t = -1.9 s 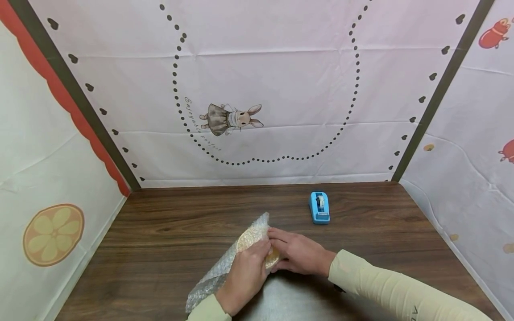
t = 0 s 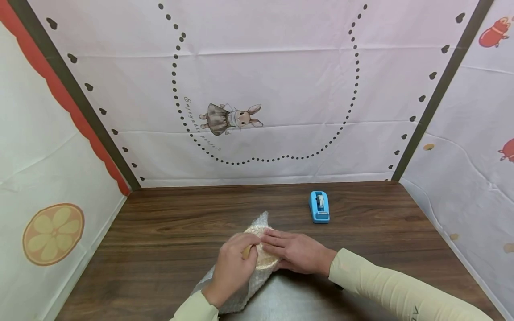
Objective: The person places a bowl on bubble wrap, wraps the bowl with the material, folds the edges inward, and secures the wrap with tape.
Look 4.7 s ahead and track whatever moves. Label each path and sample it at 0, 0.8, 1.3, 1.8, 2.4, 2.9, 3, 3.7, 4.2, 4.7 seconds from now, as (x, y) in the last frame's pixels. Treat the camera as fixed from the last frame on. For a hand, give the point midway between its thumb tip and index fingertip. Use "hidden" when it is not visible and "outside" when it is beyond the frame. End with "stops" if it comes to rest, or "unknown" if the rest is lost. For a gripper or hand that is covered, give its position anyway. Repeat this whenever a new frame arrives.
bubble wrap sheet: (251, 275) (251, 274) (239, 268) (238, 267) (241, 264) (245, 260) (245, 260) (251, 254) (252, 251) (254, 251)
left hand: (247, 243) (241, 246) (219, 254) (194, 276) (198, 280) (200, 271) (203, 269) (227, 246) (235, 231) (241, 227)

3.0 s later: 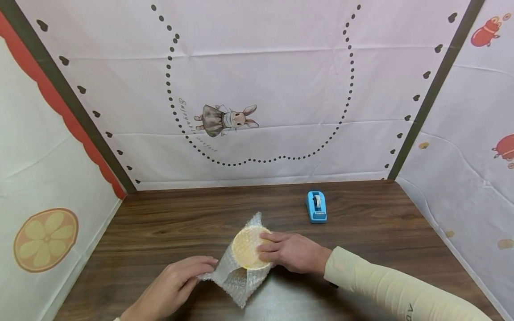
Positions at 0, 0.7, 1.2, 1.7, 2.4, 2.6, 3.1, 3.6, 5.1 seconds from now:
bubble wrap sheet: (243, 262) (248, 256) (250, 253) (251, 252) (251, 251) (251, 251) (252, 251) (254, 246) (256, 246)
left hand: (200, 271) (224, 248) (232, 233) (238, 228) stops
right hand: (255, 260) (254, 261) (254, 261) (254, 261) (256, 262) (256, 261) (257, 262) (252, 274) (254, 270)

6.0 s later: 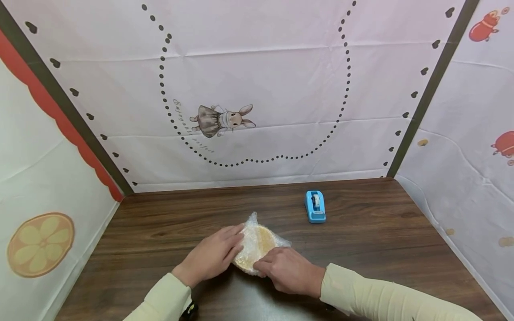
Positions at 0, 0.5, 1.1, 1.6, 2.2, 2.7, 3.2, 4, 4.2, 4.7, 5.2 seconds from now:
left hand: (234, 238) (233, 244) (232, 258) stops
right hand: (250, 270) (250, 269) (249, 268) (249, 266) (250, 260) (253, 253) (264, 242) (277, 225) (282, 221) (295, 211) (303, 205)

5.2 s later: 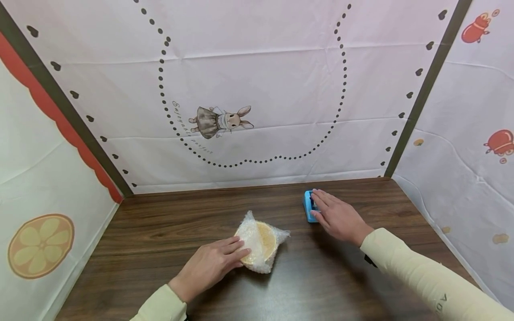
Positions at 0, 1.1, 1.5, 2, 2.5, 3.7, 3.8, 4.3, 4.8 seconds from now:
strip of clear tape: hidden hidden hidden (317, 206) (320, 224) (263, 244) stops
right hand: (301, 204) (307, 207) (309, 203) (311, 212) (308, 221) (256, 246) (253, 247) (256, 249) (260, 251)

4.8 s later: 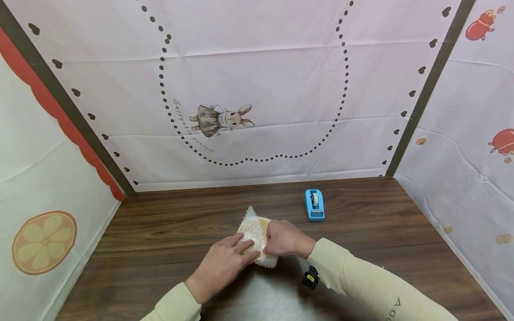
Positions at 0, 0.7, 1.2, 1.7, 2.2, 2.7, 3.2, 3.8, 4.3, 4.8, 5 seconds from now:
strip of clear tape: hidden hidden hidden hidden hidden hidden hidden hidden (320, 205) (318, 218) (314, 224)
right hand: (261, 250) (256, 245) (257, 252) (263, 234) (278, 219) (300, 203) (306, 206) (309, 201) (312, 210) (310, 225) (305, 224)

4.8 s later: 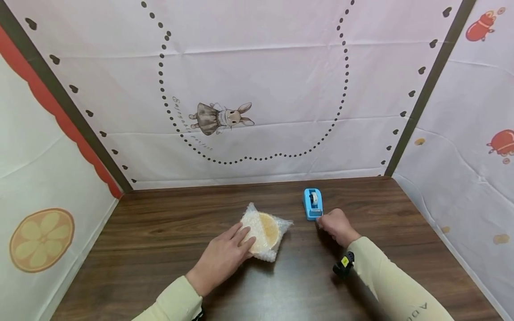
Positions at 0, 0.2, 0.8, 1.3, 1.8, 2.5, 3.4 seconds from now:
strip of clear tape: (316, 218) (313, 223) (261, 200) (246, 215) (248, 215) (248, 219) hidden
right hand: (309, 225) (304, 223) (254, 209) (241, 218) (239, 217) (233, 220) unknown

